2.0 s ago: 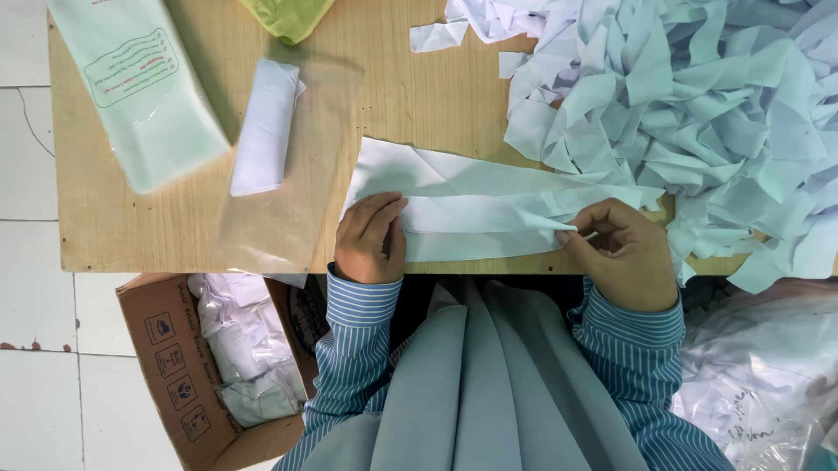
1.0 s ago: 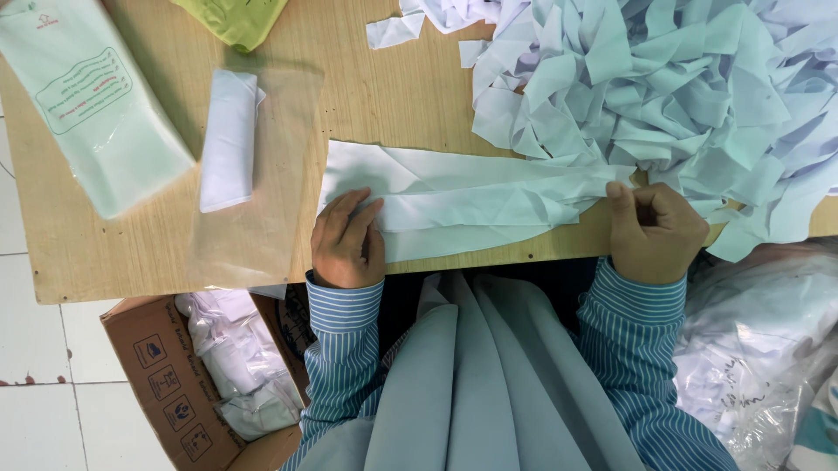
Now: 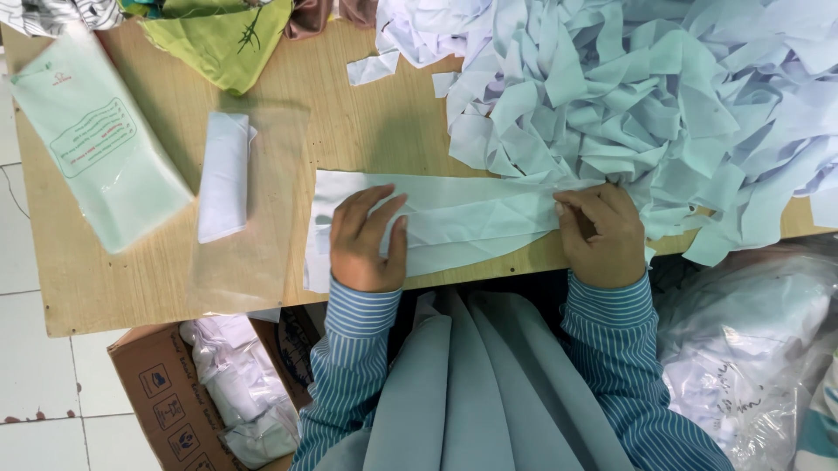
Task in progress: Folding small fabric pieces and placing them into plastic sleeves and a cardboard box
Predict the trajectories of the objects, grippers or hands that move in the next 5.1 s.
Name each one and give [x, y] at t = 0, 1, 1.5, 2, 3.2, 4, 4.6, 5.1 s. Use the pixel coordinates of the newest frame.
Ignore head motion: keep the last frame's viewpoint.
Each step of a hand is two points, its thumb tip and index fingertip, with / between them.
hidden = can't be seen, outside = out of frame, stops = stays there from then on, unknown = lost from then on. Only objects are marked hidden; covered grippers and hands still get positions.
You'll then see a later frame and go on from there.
long white fabric strip: hidden [547, 137] [532, 198] [555, 221] [426, 241] [484, 230] [495, 223] [500, 224]
left hand: [399, 214]/[403, 196] [508, 126]/[505, 129] [507, 172]/[498, 158] [485, 258]/[455, 265] [323, 250]/[318, 253] [532, 298]/[481, 225] [527, 295]/[496, 224] [523, 296]/[491, 224]
right hand: [567, 198]/[557, 193] [595, 168]/[586, 161] [562, 197]/[550, 204] [674, 185]/[653, 197] [535, 231]/[559, 252] [559, 229]/[565, 212] [623, 200]/[636, 200] [664, 206]/[663, 190]

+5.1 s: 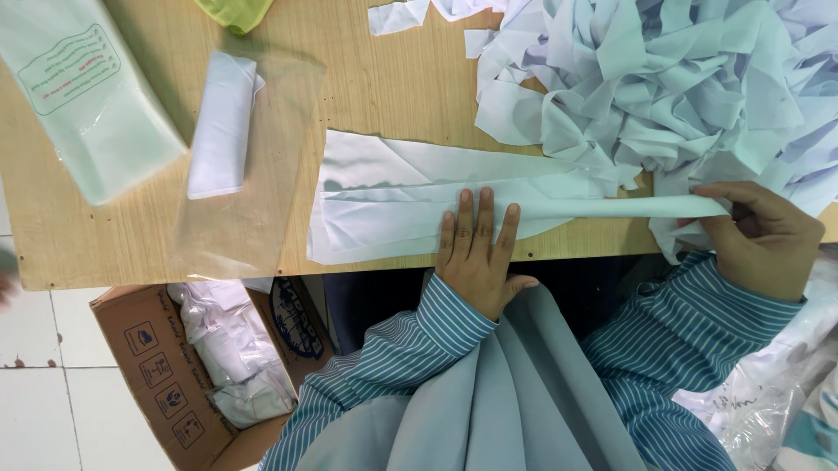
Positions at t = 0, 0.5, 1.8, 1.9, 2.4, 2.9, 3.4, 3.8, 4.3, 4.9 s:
long white fabric strip: [526, 208] [538, 203] [506, 209] [501, 209] [505, 213] [446, 213] stops
short white fabric strip: hidden hidden hidden hidden hidden hidden hidden [584, 167] [594, 198] [532, 246]
left hand: [543, 285]/[515, 207] [545, 280]/[524, 210] [459, 225]/[445, 211] [446, 223]/[427, 201] [504, 256]/[496, 215] [525, 262]/[507, 209] [563, 194]/[560, 156] [555, 161]/[559, 148] [580, 187]/[585, 178] [500, 244]/[486, 243]
right hand: [700, 202]/[702, 185] [690, 193]/[675, 194] [566, 206]/[574, 200] [565, 205]/[573, 200] [547, 207]/[541, 196] [550, 194]/[550, 187] [581, 161]/[590, 135] [605, 157]/[610, 149] [647, 170]/[656, 143] [570, 238]/[576, 225]

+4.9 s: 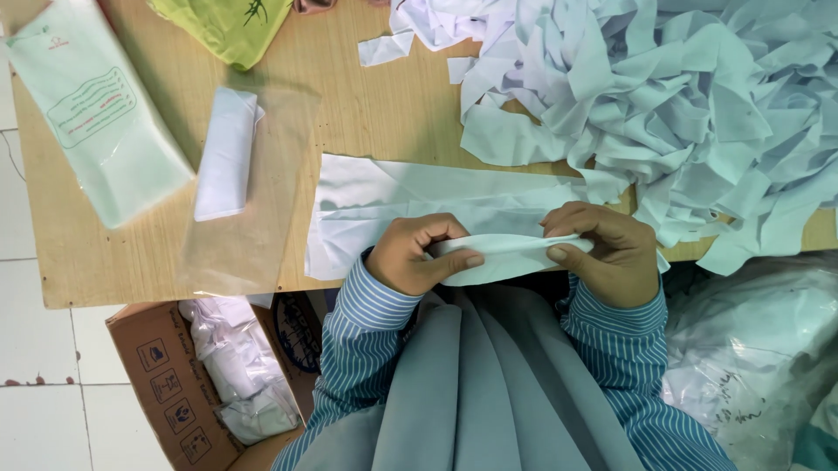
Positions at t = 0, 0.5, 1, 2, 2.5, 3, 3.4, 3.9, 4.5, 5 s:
short white fabric strip: [508, 255] [433, 273] [383, 214] [385, 241] [391, 240] [381, 245] [371, 239] stops
left hand: [480, 254]/[466, 253] [375, 278]/[378, 280] [319, 208]/[308, 207] [338, 235]/[306, 218] [339, 241]/[318, 236] [311, 243]/[308, 240] [394, 252]/[392, 245] [470, 251]/[471, 244] [468, 246]/[469, 240] [457, 245]/[461, 242]
right hand: [547, 247]/[552, 234] [515, 257]/[518, 251] [472, 195]/[467, 191] [462, 234]/[461, 218] [476, 224]/[463, 217] [467, 227]/[454, 221] [576, 186]/[580, 183] [574, 209]/[582, 190] [590, 186]/[605, 186] [570, 184]/[588, 181]

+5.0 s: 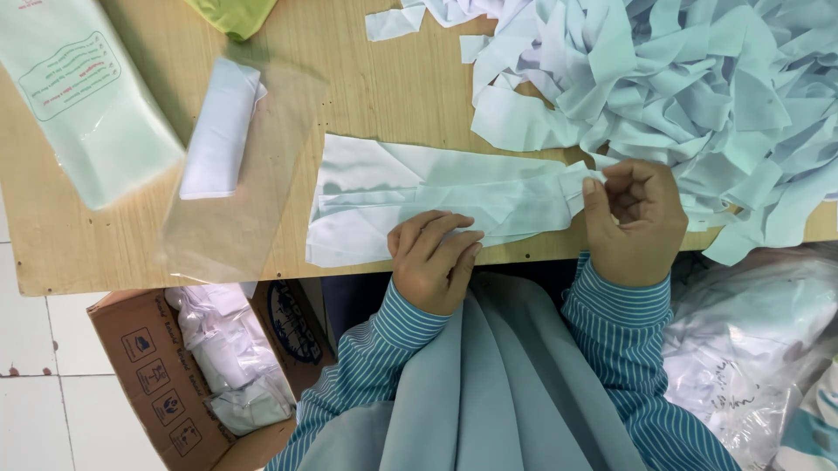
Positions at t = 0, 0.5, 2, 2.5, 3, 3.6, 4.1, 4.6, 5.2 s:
wide white fabric piece: [443, 200] [419, 197] [419, 215] [403, 214] [401, 213] [402, 213] [413, 222] [406, 223] [400, 217]
left hand: [473, 239]/[478, 235] [464, 229]/[465, 220] [509, 267]/[517, 255] [470, 264]/[473, 249] [486, 277]/[464, 253] [462, 272]/[478, 262] [453, 297]/[464, 285] [477, 302]/[455, 270] [445, 282]/[438, 266]
right hand: [590, 178]/[609, 175] [534, 192]/[535, 179] [526, 242]/[513, 242] [493, 243]/[484, 239] [481, 235]/[474, 224] [480, 274]/[464, 236] [486, 263]/[474, 257] [478, 260]/[465, 253] [442, 234]/[437, 205]

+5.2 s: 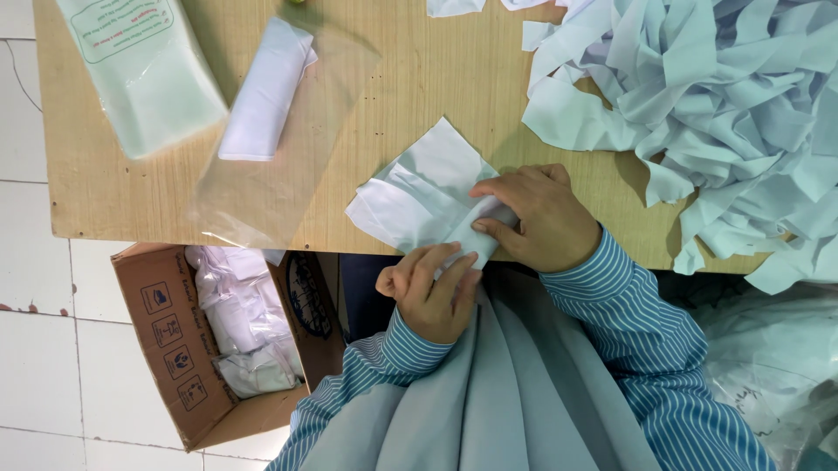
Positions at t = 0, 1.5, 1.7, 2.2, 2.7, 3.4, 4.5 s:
wide white fabric piece: [435, 200] [433, 207] [443, 211] [438, 221] [462, 201] [476, 210] [486, 206]
left hand: [476, 271]/[471, 253] [458, 269]/[462, 261] [445, 269]/[450, 264] [450, 280]/[455, 276] [445, 264]/[454, 258] [442, 270]/[454, 262] [447, 240]/[451, 232]
right hand: [476, 222]/[474, 192] [483, 259]/[468, 225] [484, 260]/[473, 240] [435, 179]/[441, 138] [481, 143]/[493, 133] [505, 205]/[504, 179] [522, 242]/[518, 233]

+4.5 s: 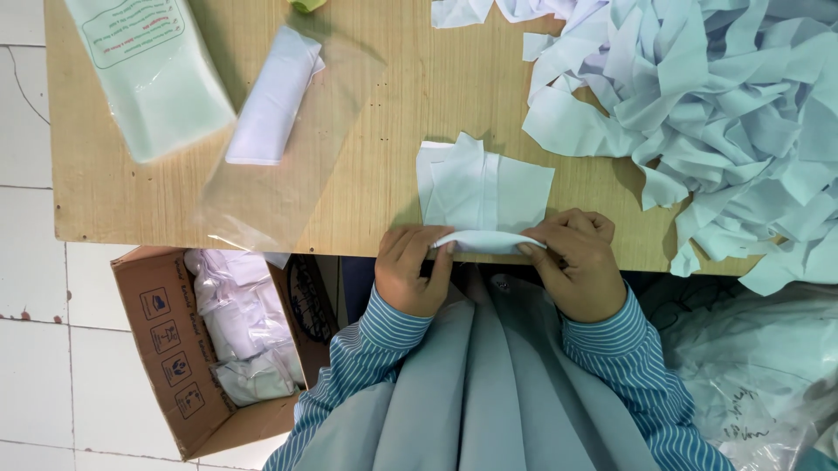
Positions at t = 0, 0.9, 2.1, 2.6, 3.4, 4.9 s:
wide white fabric piece: [486, 207] [489, 202] [488, 198] [487, 197] [484, 185] [465, 203]
left hand: [448, 240]/[451, 232] [482, 243]/[480, 220] [487, 234]/[483, 219] [480, 219]/[476, 195] [472, 204]/[469, 189] [458, 233]/[448, 194]
right hand: [521, 242]/[516, 234] [505, 234]/[502, 213] [490, 226]/[495, 221] [504, 219]/[509, 206] [486, 202]/[496, 174] [457, 227]/[480, 212]

